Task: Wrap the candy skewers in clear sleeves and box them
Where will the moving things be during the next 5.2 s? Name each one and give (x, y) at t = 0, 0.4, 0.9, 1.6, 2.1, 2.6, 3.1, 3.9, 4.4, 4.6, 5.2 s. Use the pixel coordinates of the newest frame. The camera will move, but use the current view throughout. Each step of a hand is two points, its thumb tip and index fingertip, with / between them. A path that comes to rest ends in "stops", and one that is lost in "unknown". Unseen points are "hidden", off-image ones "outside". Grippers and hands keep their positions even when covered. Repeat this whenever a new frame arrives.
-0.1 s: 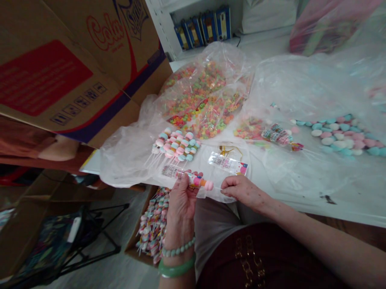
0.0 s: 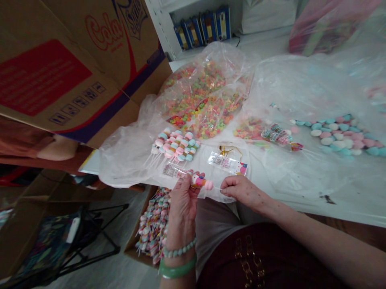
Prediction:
pastel marshmallow skewer: (200, 182) (194, 175) (194, 170) (198, 179) (209, 168) (209, 166) (213, 166) (216, 167) (220, 168) (224, 166) (230, 215)
clear printed candy sleeve: (184, 175) (191, 174) (194, 170) (197, 179) (208, 167) (209, 164) (214, 164) (217, 166) (221, 166) (224, 164) (231, 215)
gold twist tie: hidden hidden hidden hidden hidden (234, 148) (233, 176) (220, 184) (219, 184) (221, 183) hidden
left hand: (190, 173)/(192, 172) (201, 173)/(203, 173) (213, 175)/(211, 176) (210, 176)/(212, 178) (219, 182)/(224, 188) (207, 178)/(208, 186) (211, 180)/(213, 187) (213, 180)/(215, 188) (217, 180)/(218, 190) (221, 180)/(222, 189) (222, 208)/(216, 220)
right hand: (223, 192)/(224, 196) (223, 188)/(222, 193) (223, 185)/(215, 180) (211, 188)/(207, 185) (218, 178)/(217, 170) (243, 155)/(239, 158) (228, 172)/(226, 176) (224, 185)/(222, 189) (223, 186)/(224, 188) (224, 185)/(226, 187) (217, 223)/(217, 220)

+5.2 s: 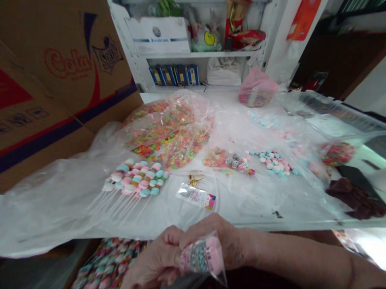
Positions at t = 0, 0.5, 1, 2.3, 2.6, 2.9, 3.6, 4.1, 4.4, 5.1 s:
pastel marshmallow skewer: (200, 257) outside (191, 246) (242, 156) stops
clear printed candy sleeve: (201, 257) outside (191, 248) (242, 156) stops
clear printed candy sleeve: (197, 196) (197, 196) (197, 196) (198, 196) (190, 207) (174, 228) (145, 233) (124, 237) (126, 233) (123, 240)
pastel marshmallow skewer: hidden hidden hidden hidden hidden hidden (145, 192) (174, 222) (173, 223) (169, 233)
left hand: (190, 250)/(185, 268) (189, 265)/(183, 278) unknown
right hand: (185, 271)/(185, 268) (196, 269)/(200, 272) (186, 219)/(190, 223) (207, 199)/(204, 193) (195, 208)/(199, 207) (179, 222)/(183, 219) (134, 205)/(136, 209) (192, 238)/(198, 250) (196, 236)/(200, 247) (196, 234)/(195, 241)

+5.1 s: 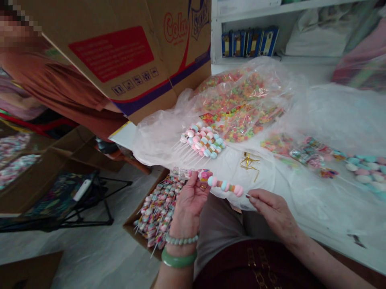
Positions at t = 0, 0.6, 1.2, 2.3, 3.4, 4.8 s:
clear printed candy sleeve: (191, 175) (206, 174) (207, 172) (205, 175) (207, 173) (207, 171)
left hand: (197, 173)/(201, 172) (207, 172)/(210, 171) (210, 174)/(215, 173) (211, 175)/(212, 175) (211, 173)/(215, 172) (212, 173)/(215, 171)
right hand: (251, 199)/(247, 204) (251, 199)/(247, 200) (245, 203)/(245, 211) (242, 201)/(244, 208) (239, 202)/(241, 209) (238, 204)/(240, 212)

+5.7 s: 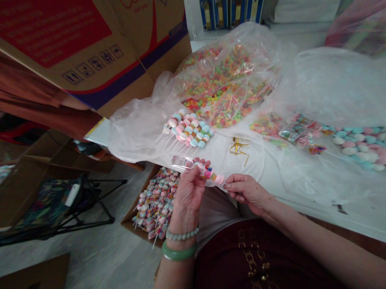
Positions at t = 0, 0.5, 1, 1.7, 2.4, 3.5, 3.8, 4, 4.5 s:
clear printed candy sleeve: (193, 166) (188, 166) (198, 164) (202, 166) (206, 164) (205, 162) (212, 167) (206, 164) (205, 164)
pastel marshmallow skewer: (210, 175) (208, 177) (208, 170) (205, 167) (208, 165) (206, 163) (212, 168) (206, 165) (206, 165)
left hand: (200, 165)/(196, 160) (195, 162)/(192, 161) (209, 164)/(207, 161) (211, 165)/(212, 166) (226, 168)/(229, 168) (227, 171)/(230, 173) (229, 175)/(232, 173) (221, 168)/(224, 172) (220, 166)/(228, 165)
right hand: (225, 187)/(228, 189) (227, 191)/(230, 196) (226, 183)/(227, 190) (230, 180)/(229, 186) (232, 177)/(227, 182) (231, 182)/(223, 179) (234, 177)/(225, 179) (229, 183)/(221, 185) (225, 182)/(221, 177)

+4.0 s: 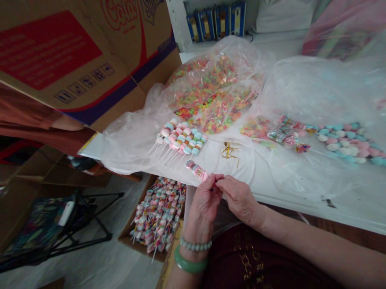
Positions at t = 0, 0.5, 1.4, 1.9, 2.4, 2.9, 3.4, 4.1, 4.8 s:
clear printed candy sleeve: (198, 171) (197, 171) (215, 167) (203, 161) (210, 158) (221, 163) (216, 164) (209, 161) (218, 161)
pastel marshmallow skewer: (198, 172) (198, 172) (216, 168) (203, 162) (210, 159) (221, 164) (215, 165) (208, 163) (218, 163)
gold twist tie: hidden hidden hidden (234, 156) (227, 170) (219, 183) (217, 181) (214, 177) (213, 177)
left hand: (213, 174)/(216, 178) (212, 172)/(220, 170) (220, 178)/(224, 191) (203, 175)/(203, 181) (212, 173)/(213, 178) (218, 178)/(219, 186) (214, 179)/(217, 186) (209, 176)/(208, 183) (218, 174)/(217, 184)
right hand: (221, 188)/(214, 191) (217, 188)/(214, 183) (217, 177)/(217, 167) (239, 155)/(236, 157) (234, 163)/(232, 166) (222, 185)/(220, 190) (222, 186)/(221, 189) (220, 181)/(216, 182) (221, 178)/(220, 167)

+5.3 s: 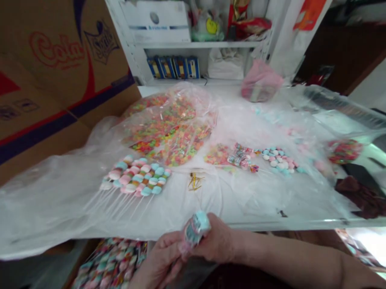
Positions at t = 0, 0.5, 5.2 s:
clear printed candy sleeve: (195, 230) (190, 194) hidden
pastel marshmallow skewer: (195, 230) (190, 194) hidden
left hand: (188, 241)/(188, 259) (174, 231)/(181, 232) (191, 190)/(190, 189)
right hand: (182, 260)/(188, 262) (183, 219)/(182, 225) (288, 122)/(286, 118)

